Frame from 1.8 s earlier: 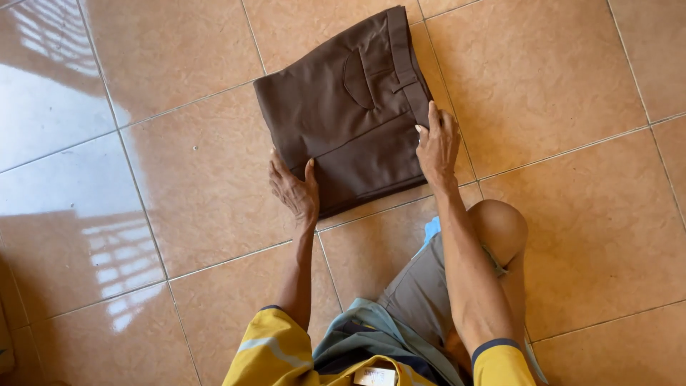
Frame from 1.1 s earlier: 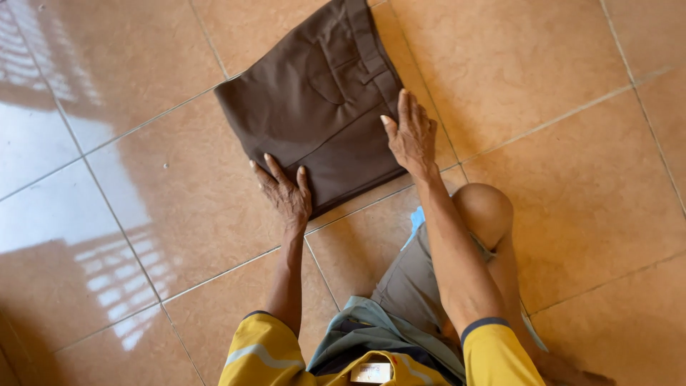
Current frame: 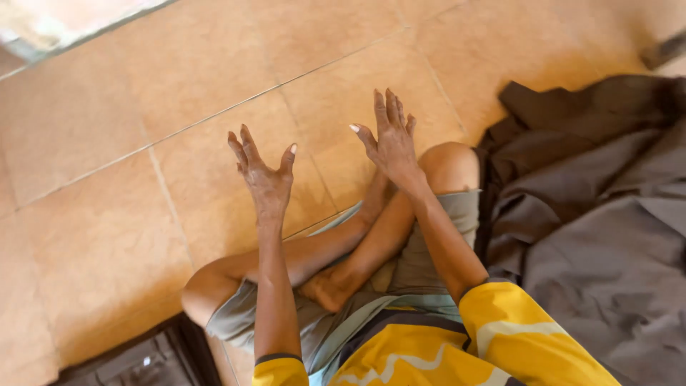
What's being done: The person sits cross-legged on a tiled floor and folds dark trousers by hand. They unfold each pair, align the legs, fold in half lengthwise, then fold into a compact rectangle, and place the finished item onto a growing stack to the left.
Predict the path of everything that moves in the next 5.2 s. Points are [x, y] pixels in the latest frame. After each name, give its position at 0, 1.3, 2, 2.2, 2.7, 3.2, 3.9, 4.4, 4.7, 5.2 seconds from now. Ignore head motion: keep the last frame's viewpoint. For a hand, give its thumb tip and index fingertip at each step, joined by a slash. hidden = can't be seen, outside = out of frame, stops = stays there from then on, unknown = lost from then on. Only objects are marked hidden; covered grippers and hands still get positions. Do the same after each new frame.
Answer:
dark brown trousers: hidden [618, 213] [634, 235] [622, 222] [584, 197] [513, 187] [338, 152] [325, 180] [317, 174] [259, 185]
left hand: [294, 148]/[243, 126] [606, 239]/[582, 221] [554, 229]/[556, 212] [534, 197]/[538, 180] [494, 170]/[499, 160] [480, 197]/[469, 153] [269, 166]/[261, 161] [290, 212]/[233, 227] [360, 222]/[337, 214] [230, 217]/[225, 225]
right hand: [354, 127]/[377, 92] [573, 284]/[583, 273] [503, 261]/[520, 253] [551, 253]/[588, 245] [568, 226]/[639, 181] [505, 180]/[520, 166] [298, 147]/[288, 123] [284, 194]/[283, 160] [380, 217]/[374, 167] [273, 202]/[266, 194]

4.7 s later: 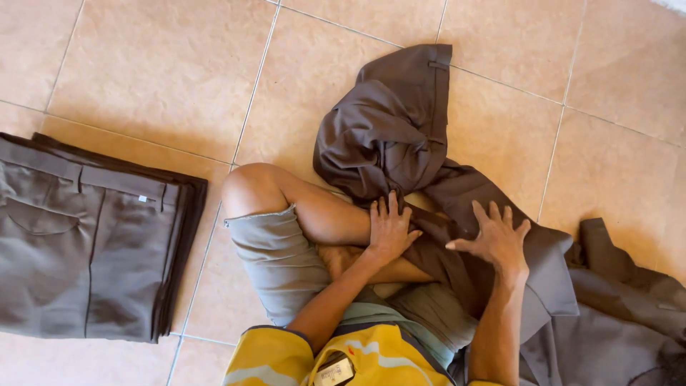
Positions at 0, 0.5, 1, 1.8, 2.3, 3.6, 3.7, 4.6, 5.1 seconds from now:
dark brown trousers: [418, 166] [383, 139] [350, 121] [409, 128] [419, 140] [418, 127] [426, 127] [399, 134] [377, 129]
left hand: [419, 235]/[405, 212] [342, 147]/[335, 150] [348, 194]/[346, 160] [361, 164]/[382, 127] [389, 166]/[383, 163] [379, 171]/[395, 137] [372, 142]/[394, 119] [374, 179]/[374, 182] [292, 128]/[301, 138]
right hand: [449, 248]/[474, 204] [393, 167]/[396, 157] [381, 154]/[379, 128] [436, 185]/[429, 174] [472, 154]/[473, 155] [466, 181]/[472, 159] [468, 189]/[473, 170] [424, 191]/[417, 173] [451, 191]/[460, 165]

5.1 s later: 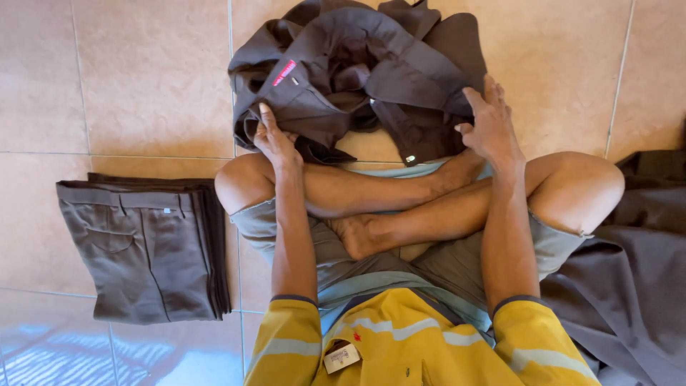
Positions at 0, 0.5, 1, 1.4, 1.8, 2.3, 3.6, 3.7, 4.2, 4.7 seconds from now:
dark brown trousers: [359, 77] [366, 70] [357, 70] [349, 74] [349, 66] [355, 79] [327, 87] [321, 100] [372, 70] [391, 36]
left hand: [263, 108]/[278, 115] [274, 75]/[289, 81] [260, 98]/[276, 107] [272, 103]/[266, 108] [270, 100]/[272, 105] [315, 47]/[316, 52] [436, 89]/[413, 98] [467, 108]/[443, 112] [261, 41]/[280, 43] [226, 105]/[239, 109]
right hand: [460, 127]/[467, 92] [471, 89]/[481, 48] [459, 92]/[464, 48] [458, 145]/[446, 119] [441, 118]/[446, 113] [424, 125]/[431, 113] [368, 172]/[362, 153] [290, 155]/[291, 119] [432, 102]/[436, 89] [437, 113]/[444, 85]

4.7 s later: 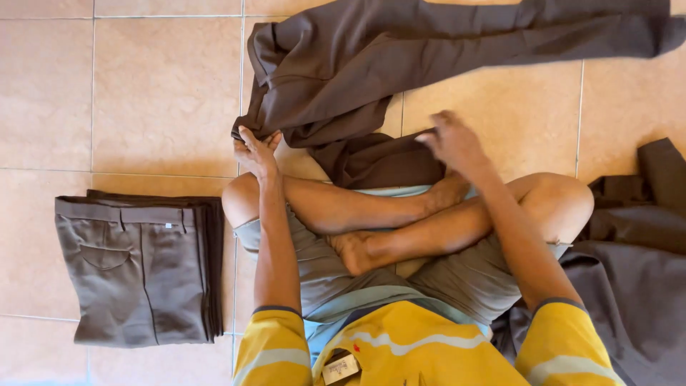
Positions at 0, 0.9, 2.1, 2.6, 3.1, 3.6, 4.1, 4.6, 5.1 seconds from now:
dark brown trousers: [391, 75] [414, 82] [436, 99] [431, 101] [422, 86] [465, 89] [450, 88] [362, 95] [335, 86]
left hand: [243, 127]/[253, 132] [222, 134]/[233, 137] [232, 135]/[241, 136] [231, 138]/[239, 136] [239, 135]/[248, 132] [336, 123]/[299, 114] [370, 92]/[380, 77] [234, 78]/[234, 58] [206, 83]/[213, 69]
right hand: [430, 141]/[435, 118] [496, 123]/[502, 109] [474, 92]/[468, 85] [454, 117]/[452, 111] [513, 96]/[498, 90] [491, 100]/[480, 96] [456, 113]/[459, 112] [442, 139]/[447, 134] [495, 97]/[498, 75]

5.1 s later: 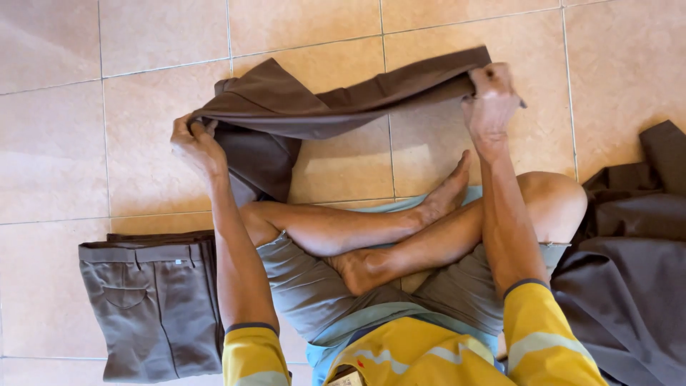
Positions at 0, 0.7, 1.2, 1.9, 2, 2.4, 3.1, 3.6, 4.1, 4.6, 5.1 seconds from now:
dark brown trousers: [311, 113] [349, 114] [333, 103] [331, 107] [330, 109] [329, 113] [331, 117] [333, 117] [332, 120] [334, 119] [329, 117]
left hand: [192, 128]/[197, 114] [275, 177]/[271, 161] [308, 163]/[303, 145] [288, 164]/[294, 155] [293, 174]/[295, 166] [301, 171]/[305, 169] [320, 159]/[294, 140] [326, 175]/[327, 168] [324, 170]/[325, 170] [329, 174]/[330, 165] [340, 172]/[337, 149]
right hand: [473, 100]/[471, 79] [454, 150]/[446, 145] [476, 102]/[483, 110] [469, 108]/[474, 106] [469, 124]/[472, 119] [470, 124]/[480, 124] [477, 125]/[486, 119] [475, 119]/[477, 120] [475, 125]/[479, 122] [480, 116]/[487, 116] [466, 98]/[470, 92]

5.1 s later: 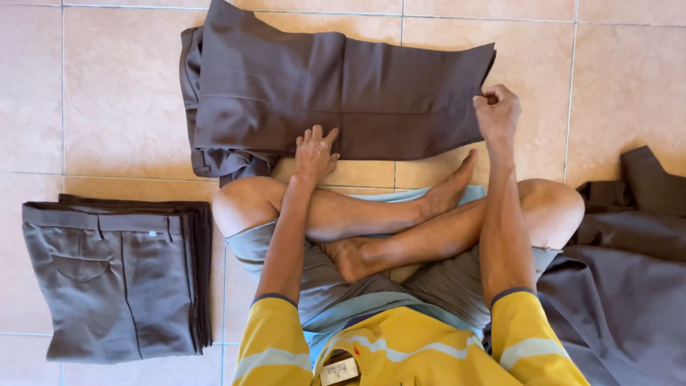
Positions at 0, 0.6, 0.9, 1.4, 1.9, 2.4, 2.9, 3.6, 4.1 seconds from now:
dark brown trousers: [332, 96] [298, 98] [345, 93] [358, 94] [319, 88] [359, 99] [365, 103] [325, 99] [324, 100]
left hand: [336, 157]/[336, 132] [340, 158]/[336, 135] [345, 154]/[340, 140] [340, 156]/[335, 141] [340, 160]/[335, 142] [349, 149]/[338, 143] [348, 159]/[341, 131] [323, 124]/[303, 126] [325, 107]/[322, 105]
right hand: [475, 99]/[479, 94] [413, 118]/[424, 116] [507, 104]/[521, 102] [479, 117]/[487, 109] [440, 98]/[445, 92] [496, 109]/[522, 98] [409, 135]/[426, 108] [461, 108]/[470, 110] [450, 114]/[460, 115]

